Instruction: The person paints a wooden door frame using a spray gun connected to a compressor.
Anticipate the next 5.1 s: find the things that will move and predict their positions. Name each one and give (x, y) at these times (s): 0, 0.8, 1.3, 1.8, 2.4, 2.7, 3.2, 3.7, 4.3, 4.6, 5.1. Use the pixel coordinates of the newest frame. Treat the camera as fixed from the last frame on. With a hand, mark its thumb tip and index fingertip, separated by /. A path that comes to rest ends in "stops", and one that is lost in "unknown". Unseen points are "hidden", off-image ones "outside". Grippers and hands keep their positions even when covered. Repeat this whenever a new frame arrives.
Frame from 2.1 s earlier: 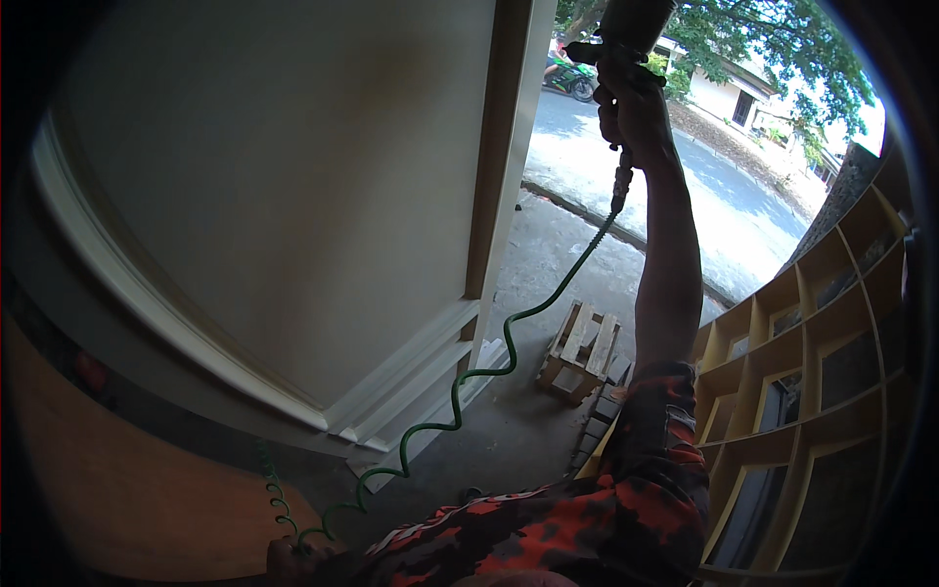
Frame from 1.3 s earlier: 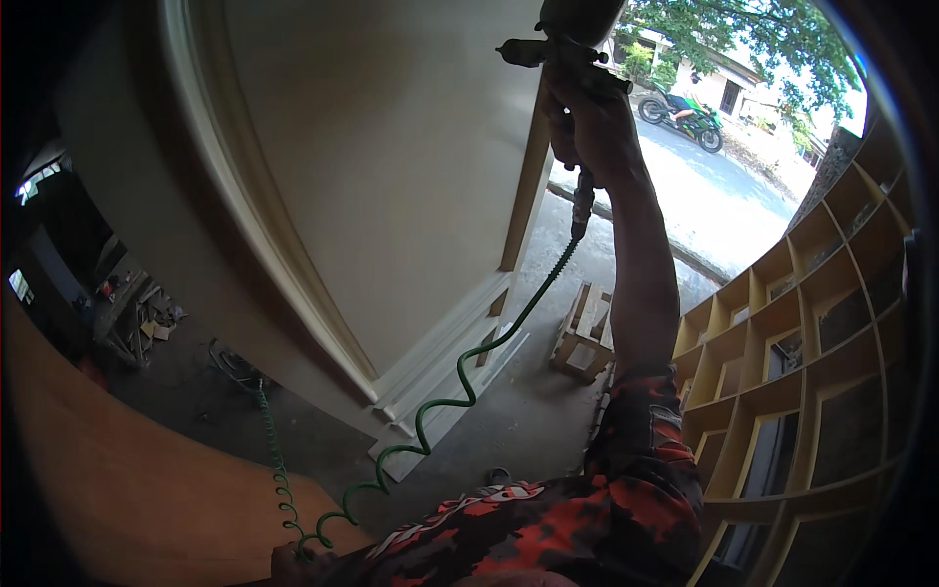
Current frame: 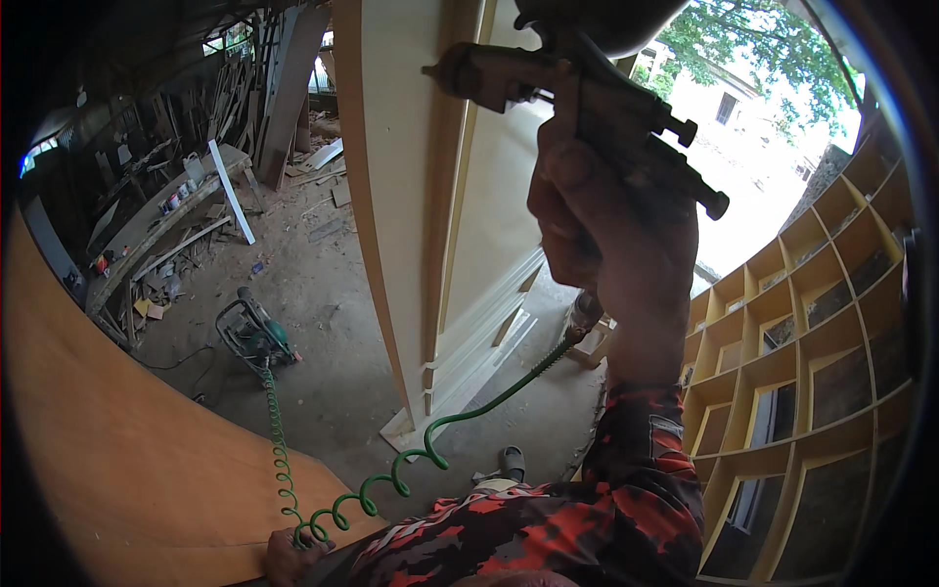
spray gun with paint cup: (580, 85) (645, 77) (663, 79) (670, 83) (681, 82) (687, 81) (692, 80) (685, 77) (663, 62) (617, 41) outside
green coiled air hose: (396, 464) (419, 449) (454, 413) (490, 377) (525, 348) (528, 356) (536, 350) (488, 401) (428, 455) (402, 473) (414, 496)
left hand: (335, 547)/(321, 548) (360, 536)/(345, 539) (386, 521)/(363, 528) (414, 500)/(405, 511) (454, 476)/(443, 491) (444, 481)/(431, 498) (490, 482)/(461, 489) (435, 516)/(396, 529) (373, 562)/(349, 563) (364, 569)/(338, 568) (359, 571)/(342, 569)
right hand: (550, 148)/(535, 158) (629, 103)/(642, 150) (650, 97)/(655, 128) (658, 93)/(659, 114) (670, 88)/(669, 104) (676, 83)/(671, 96) (682, 85)/(681, 102) (675, 86)/(671, 109) (648, 81)/(644, 118) (610, 69)/(603, 108) (650, 58)/(571, 85)

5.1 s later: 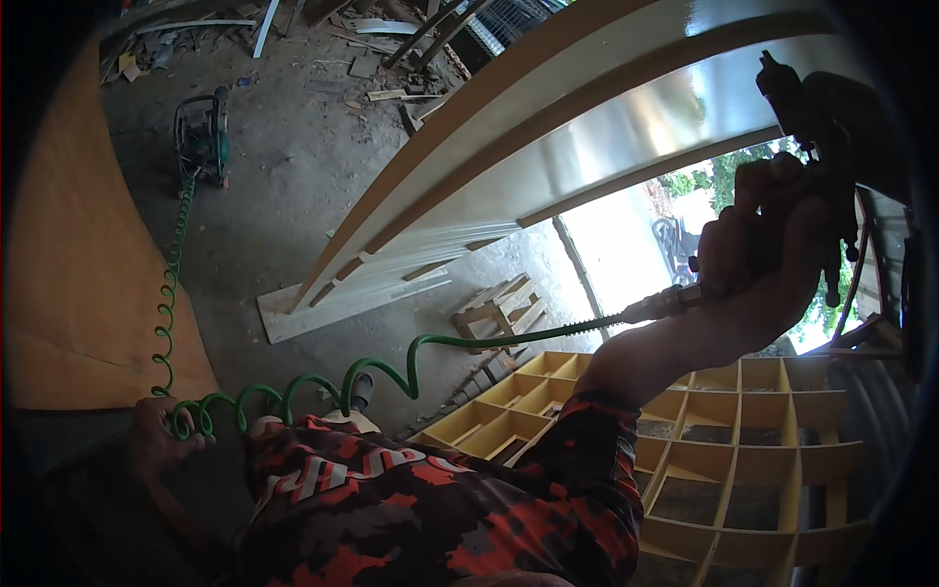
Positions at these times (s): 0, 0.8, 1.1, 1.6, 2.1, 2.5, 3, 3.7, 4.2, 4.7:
spray gun with paint cup: (822, 135) (772, 175) (759, 197) (744, 206) (739, 208) (739, 207) (747, 205) (765, 195) (779, 190) (815, 162)
green coiled air hose: (296, 382) (360, 354) (384, 339) (427, 310) (465, 295) (488, 287) (464, 297) (389, 323) (333, 335) (309, 363)
left hand: (204, 444)/(187, 434) (232, 431)/(200, 402) (262, 422)/(232, 412) (326, 415)/(293, 402) (351, 376)/(346, 392) (400, 384)/(365, 387) (365, 387)/(334, 385) (272, 428)/(244, 412) (224, 427)/(201, 407) (212, 427)/(186, 411)
right hand: (821, 199)/(773, 164) (757, 187)/(745, 186) (746, 196)/(734, 204) (731, 200)/(718, 213) (727, 202)/(717, 211) (729, 199)/(719, 205) (738, 203)/(726, 212) (753, 198)/(737, 211) (762, 193)/(740, 208) (795, 185)/(773, 180)

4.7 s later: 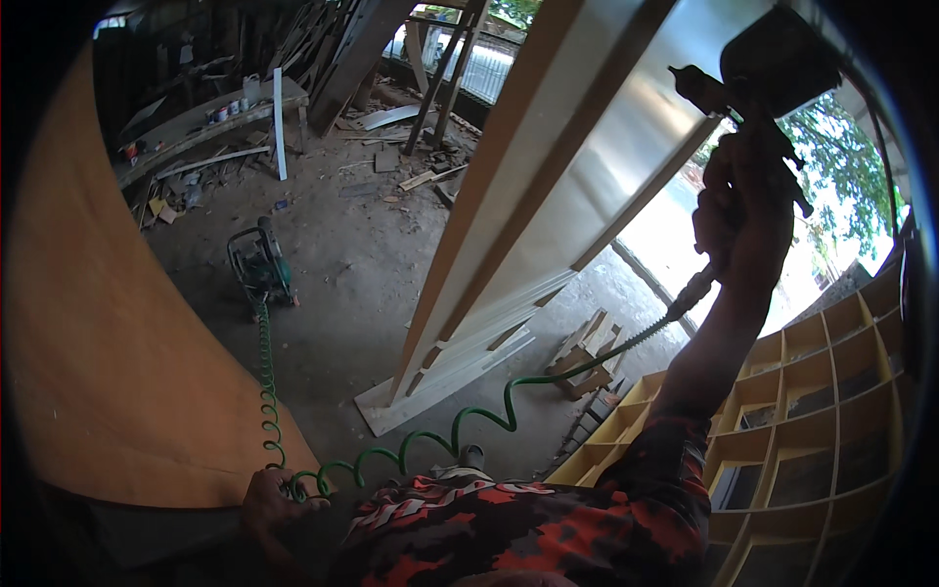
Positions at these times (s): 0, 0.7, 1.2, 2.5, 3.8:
spray gun with paint cup: (751, 103) (781, 122) (753, 122) (748, 158) (752, 155)
green coiled air hose: (405, 443) (394, 467) (400, 442) (505, 377) (548, 349)
left hand: (325, 508)/(300, 498) (321, 510)/(302, 499) (331, 507)/(319, 502) (443, 465)/(414, 463) (482, 436)/(458, 445)
right hand: (744, 140)/(724, 147) (778, 199)/(733, 184) (738, 152)/(719, 166) (736, 161)/(732, 185) (744, 155)/(740, 168)

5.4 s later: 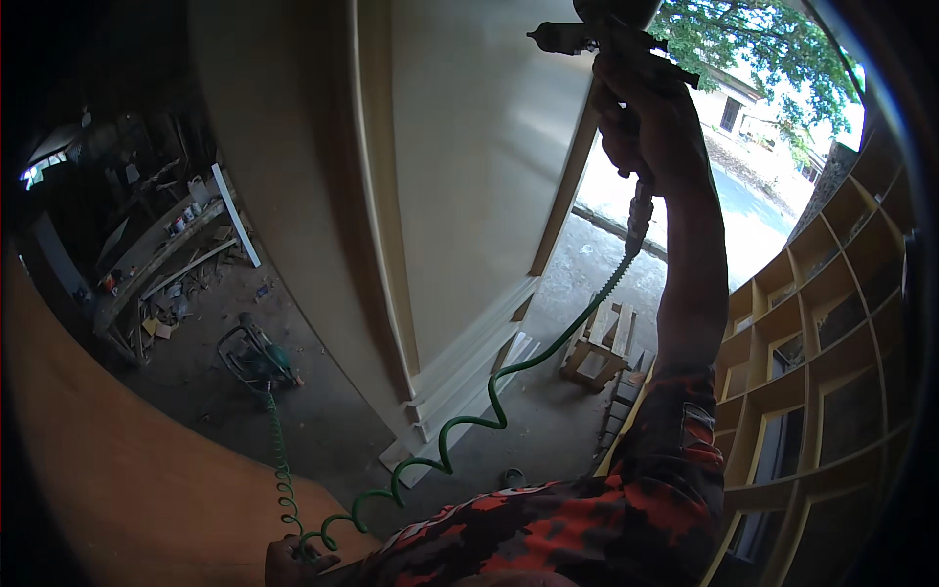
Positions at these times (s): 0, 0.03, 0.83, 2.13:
spray gun with paint cup: (616, 38) (613, 37) (263, 7) (389, 538)
green coiled air hose: (399, 467) (397, 469) (386, 497) (386, 571)
left hand: (339, 563)/(317, 558) (336, 564)/(316, 559) (322, 570)/(306, 563) (363, 570)/(363, 565)
right hand: (603, 61)/(608, 105) (600, 60)/(605, 105) (236, 130)/(325, 159) (391, 568)/(375, 557)

